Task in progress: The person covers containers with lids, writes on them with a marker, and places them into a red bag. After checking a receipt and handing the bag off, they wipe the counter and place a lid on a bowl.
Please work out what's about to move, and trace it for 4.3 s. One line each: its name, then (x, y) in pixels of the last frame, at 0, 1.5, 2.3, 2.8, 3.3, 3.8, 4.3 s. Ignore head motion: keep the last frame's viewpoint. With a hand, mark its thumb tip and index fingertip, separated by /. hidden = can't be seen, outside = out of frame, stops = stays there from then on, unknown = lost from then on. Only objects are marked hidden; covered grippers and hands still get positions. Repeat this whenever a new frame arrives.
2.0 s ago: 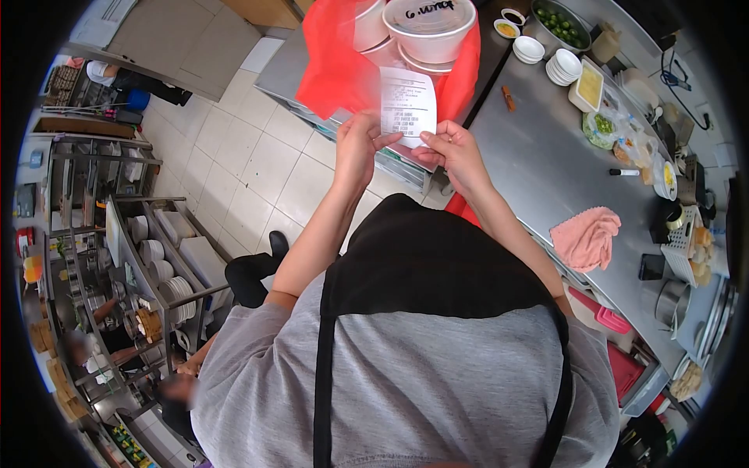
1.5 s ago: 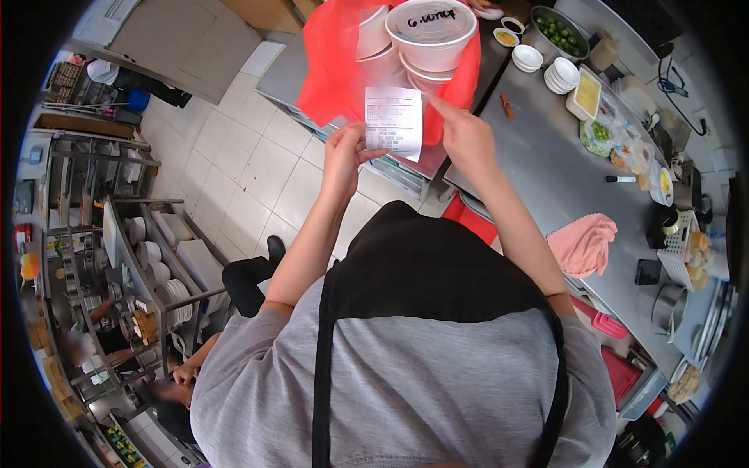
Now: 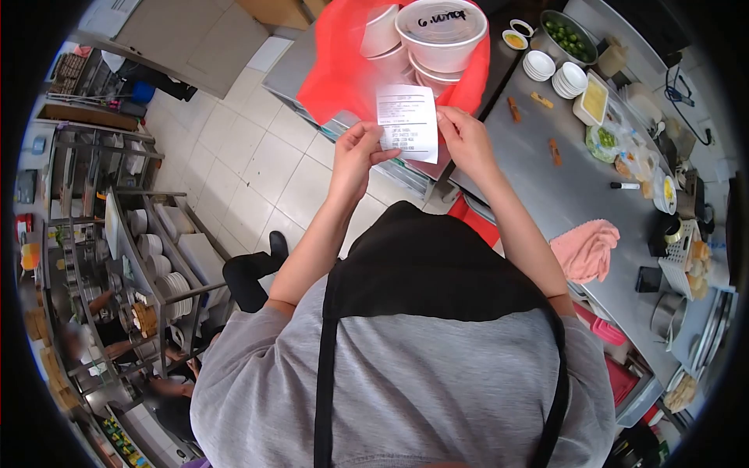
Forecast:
white paper receipt: (407, 122) (409, 121) (403, 126) (401, 124) (397, 126) (424, 109) (438, 67)
red plastic bag of takeout containers: (360, 73) (360, 73) (360, 73) (360, 73) (360, 73) (380, 74) (410, 59)
left hand: (377, 123)/(386, 127) (381, 133)/(383, 134) (378, 138)/(379, 140) (379, 139)/(378, 140) (375, 141)/(374, 144) (366, 102)/(326, 83) outside
right hand: (436, 117)/(437, 109) (433, 118)/(433, 127) (443, 115)/(437, 111) (461, 116)/(449, 86) (443, 99)/(423, 74) (459, 113)/(461, 102) (486, 41)/(474, 33)

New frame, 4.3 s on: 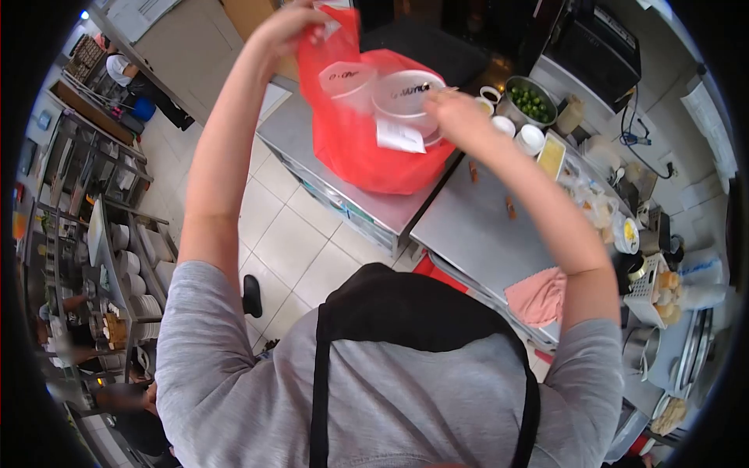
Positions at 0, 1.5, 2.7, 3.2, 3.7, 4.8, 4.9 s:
white paper receipt: (399, 136) (454, 95) hidden hidden hidden hidden hidden
red plastic bag of takeout containers: (377, 129) (397, 133) hidden hidden (382, 75) (430, 40) (420, 47)
left hand: (318, 18)/(328, 1) outside unknown
right hand: (440, 113)/(431, 106) (496, 74)/(508, 61) unknown

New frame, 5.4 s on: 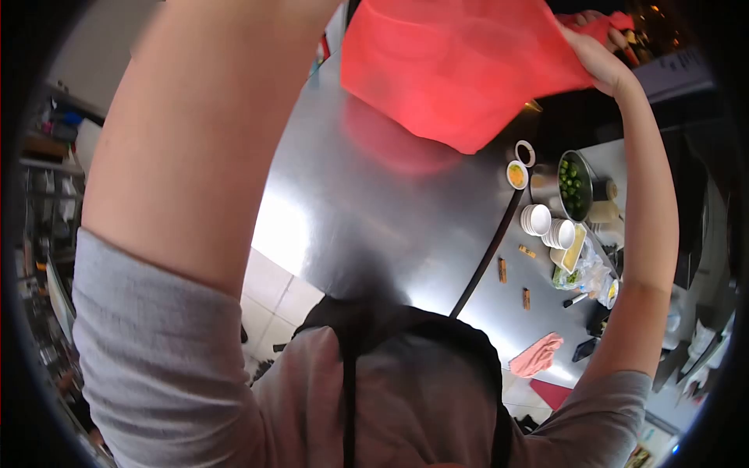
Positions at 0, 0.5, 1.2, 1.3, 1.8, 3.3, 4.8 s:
red plastic bag of takeout containers: (487, 68) (475, 25) (540, 79) stops
pink cloth: (536, 355) (536, 355) (536, 355) (536, 355) (520, 375) (544, 370) (575, 318)
brown wooden clothespin: (502, 269) (502, 269) (502, 269) (502, 269) (502, 269) (511, 281) (542, 267)

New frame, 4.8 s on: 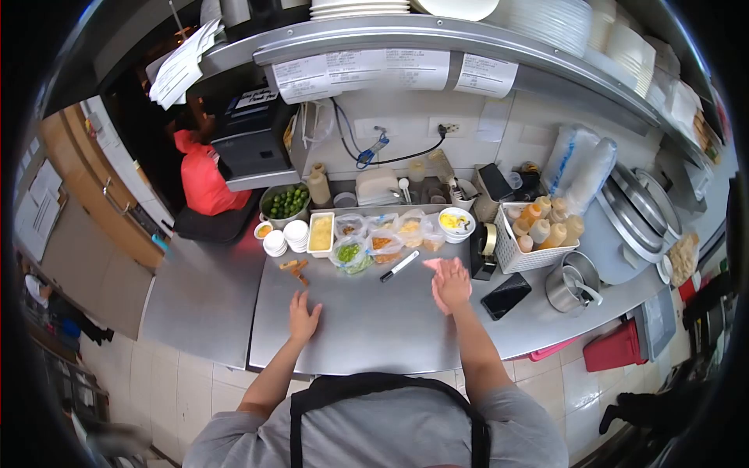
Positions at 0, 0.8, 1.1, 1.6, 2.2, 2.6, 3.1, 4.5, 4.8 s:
small white sauce dish: hidden hidden (274, 239) (271, 241) (289, 288) hidden hidden hidden hidden
left hand: (318, 302)/(304, 287) (329, 258)/(328, 259) (276, 239)/(267, 245) (263, 236)/(258, 237) (275, 288)/(273, 289) (263, 244)/(264, 245) (258, 265)/(258, 266) (270, 285)/(267, 286) (274, 280)/(271, 280)
right hand: (438, 275)/(442, 260) (427, 280)/(432, 271) (502, 289)/(506, 281) (561, 235)/(563, 232) (555, 226)/(562, 213) (566, 237)/(573, 226) (553, 220)/(558, 209) (592, 210)/(595, 201) (569, 212)/(568, 209)

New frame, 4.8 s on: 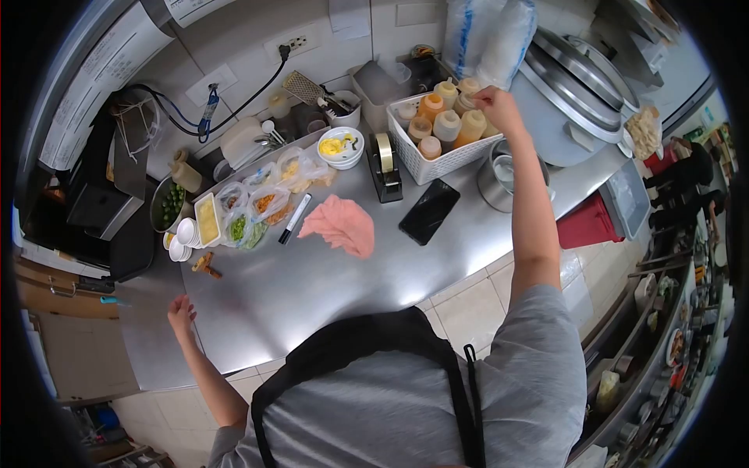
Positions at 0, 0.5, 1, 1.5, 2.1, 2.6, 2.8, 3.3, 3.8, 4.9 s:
left hand: (185, 294)/(185, 294) (182, 298)/(182, 298) (180, 322)/(180, 321) (178, 321)/(178, 320) (162, 349)/(163, 345) (147, 331)/(148, 331) (142, 266)/(140, 259) (171, 164)/(169, 159) (162, 164)/(159, 158) (153, 258)/(144, 247)
right hand: (480, 95)/(478, 91) (458, 75)/(457, 68) (497, 70)/(503, 66) (394, 110)/(391, 102) (195, 200)/(191, 179) (192, 166)/(191, 149) (179, 180)/(180, 165) (230, 287)/(226, 271) stops

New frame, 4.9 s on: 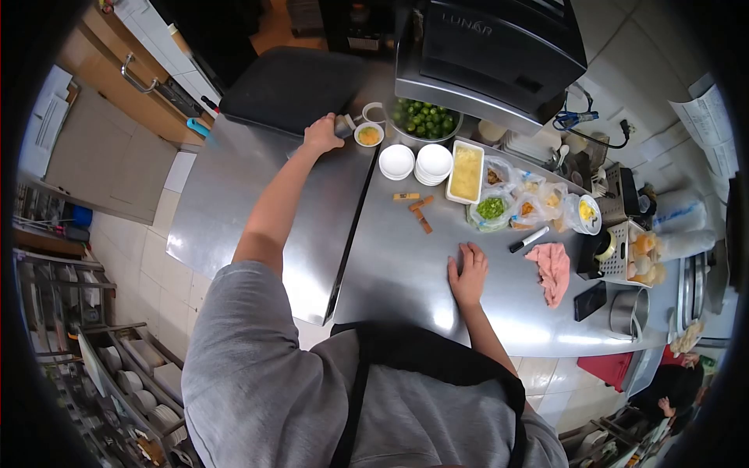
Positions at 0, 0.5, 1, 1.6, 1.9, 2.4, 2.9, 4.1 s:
squeeze bottle of dark sauce: (328, 132) (316, 134) (312, 142) (324, 147) (409, 136) hidden hidden hidden
squeeze bottle of reddish sauce: (491, 129) (491, 129) (491, 129) (491, 129) (509, 128) (573, 229) (518, 124) hidden
left hand: (340, 139)/(333, 117) (333, 127)/(334, 121) (329, 133)/(329, 126) (336, 142)/(324, 121) (403, 118)/(389, 102) (498, 116)/(485, 88) (470, 94)/(460, 80) (371, 364)/(319, 337)
right hand: (452, 257)/(465, 242) (452, 257)/(464, 243) (452, 257)/(464, 242) (489, 151)/(516, 135) (498, 121)/(524, 112) (579, 234)/(603, 216) (517, 129)/(542, 111) (356, 356)/(353, 345)

